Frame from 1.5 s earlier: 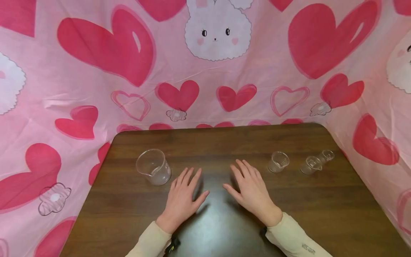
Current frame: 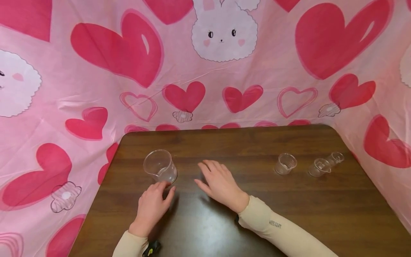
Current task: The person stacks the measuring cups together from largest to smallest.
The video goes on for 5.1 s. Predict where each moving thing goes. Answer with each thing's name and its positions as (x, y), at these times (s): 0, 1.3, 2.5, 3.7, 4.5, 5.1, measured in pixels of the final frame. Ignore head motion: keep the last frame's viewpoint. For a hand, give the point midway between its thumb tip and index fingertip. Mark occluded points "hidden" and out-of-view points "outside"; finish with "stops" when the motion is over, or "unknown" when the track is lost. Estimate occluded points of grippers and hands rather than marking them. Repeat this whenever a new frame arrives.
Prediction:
large clear measuring cup: (161, 167) (160, 167) (173, 168) (196, 175) (215, 178) (224, 179)
left hand: (171, 190) (149, 169) (164, 172) (188, 178) (209, 179) (220, 178)
right hand: (197, 174) (168, 168) (179, 170) (202, 175) (220, 178) (229, 180)

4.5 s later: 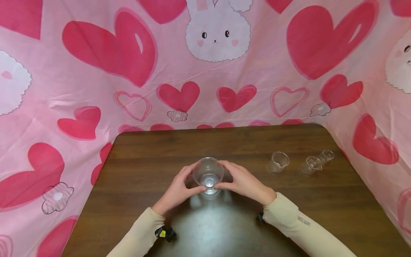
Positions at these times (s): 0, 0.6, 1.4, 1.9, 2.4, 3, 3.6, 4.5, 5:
large clear measuring cup: (209, 176) (218, 178) (223, 179) stops
left hand: (204, 177) (214, 177) (221, 178) stops
right hand: (215, 177) (224, 179) (230, 180) (231, 180) (244, 175) (266, 166) (280, 162) (280, 163) (278, 165)

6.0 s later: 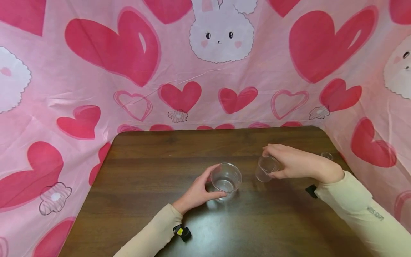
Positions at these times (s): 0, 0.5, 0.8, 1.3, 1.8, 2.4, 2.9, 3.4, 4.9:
medium clear measuring cup: (266, 168) (258, 167) (254, 167) (245, 166) (235, 168) (229, 174) (227, 178) (226, 180) (226, 184)
right hand: (268, 168) (260, 166) (255, 167) (246, 167) (235, 169) (228, 177) (227, 181) stops

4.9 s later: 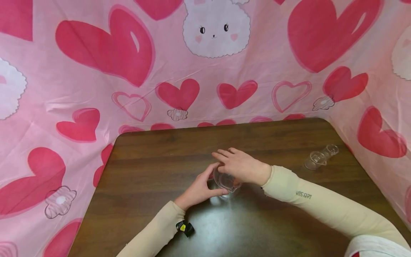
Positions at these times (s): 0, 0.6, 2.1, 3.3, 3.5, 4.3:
right hand: (227, 181) (230, 176) (260, 165) (284, 160) (289, 161) (310, 157)

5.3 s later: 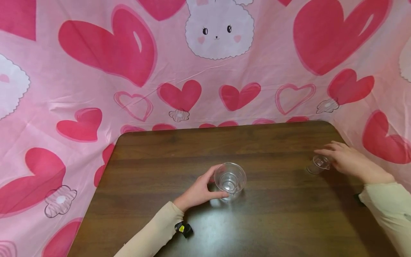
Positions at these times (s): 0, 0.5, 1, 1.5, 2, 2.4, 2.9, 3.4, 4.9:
small clear measuring cup: (318, 164) (317, 165) (316, 166) (313, 166) (313, 167) (311, 167) (307, 167) (301, 168) (284, 168)
right hand: (327, 159) (324, 161) (321, 164) (318, 167) (317, 169) (316, 169) (313, 168) (306, 170) (288, 169)

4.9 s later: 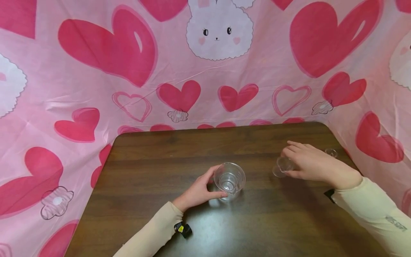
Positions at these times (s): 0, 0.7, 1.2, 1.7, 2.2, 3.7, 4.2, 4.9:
small clear measuring cup: (283, 167) (272, 164) (265, 162) (259, 162) (252, 162) (231, 172) (230, 177) (229, 179)
right hand: (286, 168) (275, 164) (268, 162) (262, 162) (254, 161) (235, 171) (232, 176) (230, 180)

